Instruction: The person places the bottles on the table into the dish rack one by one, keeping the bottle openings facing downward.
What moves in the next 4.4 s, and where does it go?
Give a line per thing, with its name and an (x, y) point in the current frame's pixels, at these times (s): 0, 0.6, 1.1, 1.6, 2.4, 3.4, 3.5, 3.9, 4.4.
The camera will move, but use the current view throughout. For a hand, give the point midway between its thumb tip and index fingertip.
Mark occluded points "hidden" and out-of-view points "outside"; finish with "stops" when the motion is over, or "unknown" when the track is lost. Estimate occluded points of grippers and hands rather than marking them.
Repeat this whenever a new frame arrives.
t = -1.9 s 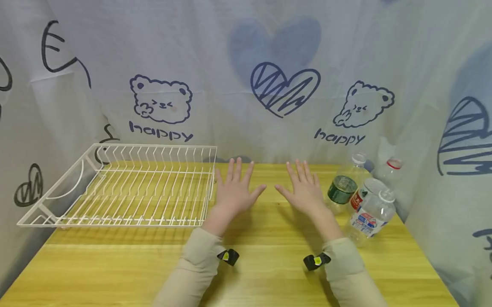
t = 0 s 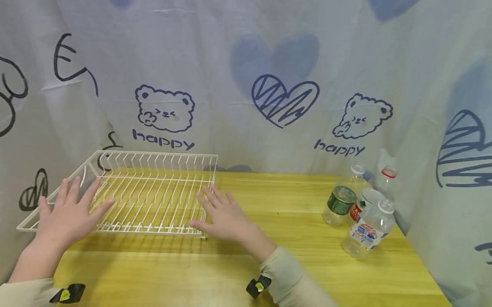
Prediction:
white wire dish rack: (137, 194) (144, 195) (161, 195) (183, 196) (219, 195) (235, 194) stops
left hand: (111, 186) (88, 192) (100, 193) (120, 196) (164, 201) unknown
right hand: (195, 203) (203, 204) (218, 206) (237, 207) (279, 203) (299, 198) (303, 196) (338, 194) (380, 203)

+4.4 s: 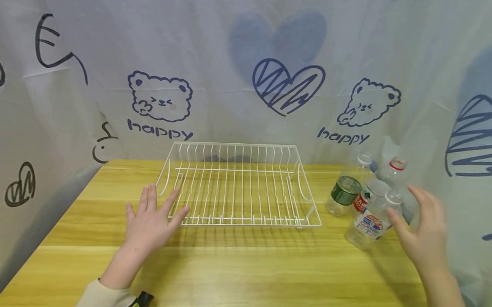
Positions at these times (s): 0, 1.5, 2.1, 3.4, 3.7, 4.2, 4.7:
clear bottle with blue and white label: (373, 221) (374, 221) (366, 219) (342, 187) (325, 180) (303, 169) (278, 167)
right hand: (389, 195) (357, 227) (355, 227) (335, 198) (327, 191) (309, 180) (294, 176)

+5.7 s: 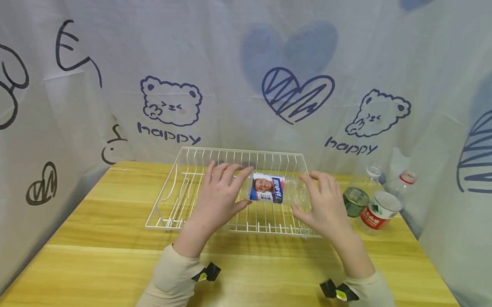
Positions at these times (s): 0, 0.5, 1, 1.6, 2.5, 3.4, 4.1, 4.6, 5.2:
clear bottle with blue and white label: (271, 189) (271, 186) (263, 169) (278, 173) (303, 178) (313, 171) (304, 163) (272, 149) (230, 143)
left hand: (249, 183) (247, 183) (240, 175) (257, 186) (260, 192) (188, 190) (178, 191) unknown
right hand: (292, 189) (293, 185) (306, 173) (292, 178) (305, 175) (317, 169) (306, 162) (276, 147) (232, 137)

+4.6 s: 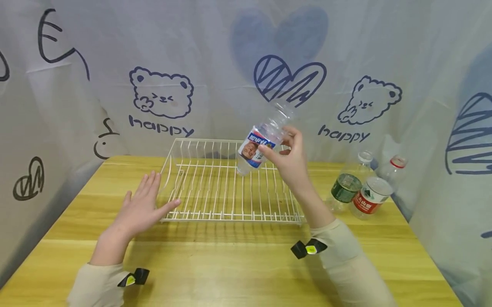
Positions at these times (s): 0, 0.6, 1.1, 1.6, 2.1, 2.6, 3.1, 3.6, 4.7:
clear bottle with blue and white label: (264, 139) (222, 134) (204, 139) (198, 149) (197, 155) stops
right hand: (268, 138) (224, 128) (210, 132) (202, 141) (203, 142) (203, 144) (204, 145) (206, 141) (236, 144)

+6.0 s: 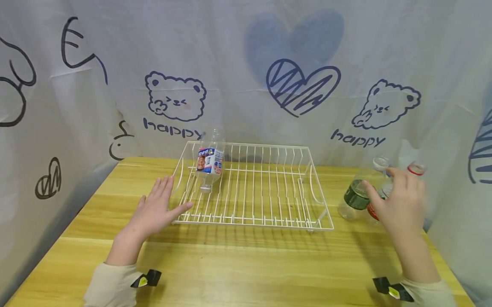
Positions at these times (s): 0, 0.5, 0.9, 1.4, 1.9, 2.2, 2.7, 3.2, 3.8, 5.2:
clear bottle with green label: (362, 188) (362, 188) (361, 188) (357, 189) (360, 189) (359, 189) (357, 192) (357, 191) (356, 191) (334, 174)
right hand: (367, 174) (365, 176) (364, 177) (357, 176) (359, 179) (360, 179) (356, 188) (348, 204) (346, 204) (336, 181)

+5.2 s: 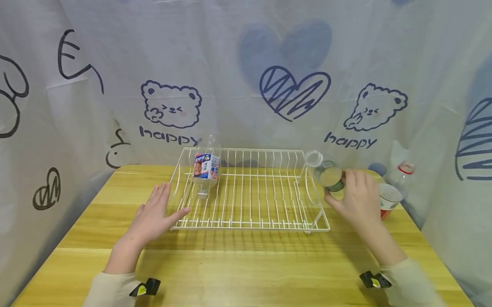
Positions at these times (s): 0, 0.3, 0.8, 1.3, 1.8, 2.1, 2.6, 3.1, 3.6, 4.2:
clear bottle with green label: (328, 176) (317, 170) (299, 171) (289, 169) (282, 163) (280, 162) (274, 159) (268, 152) (263, 154) (273, 164)
right hand: (330, 182) (323, 175) (312, 166) (299, 158) (292, 151) (287, 151) (281, 146) (282, 140) (287, 129) (291, 135)

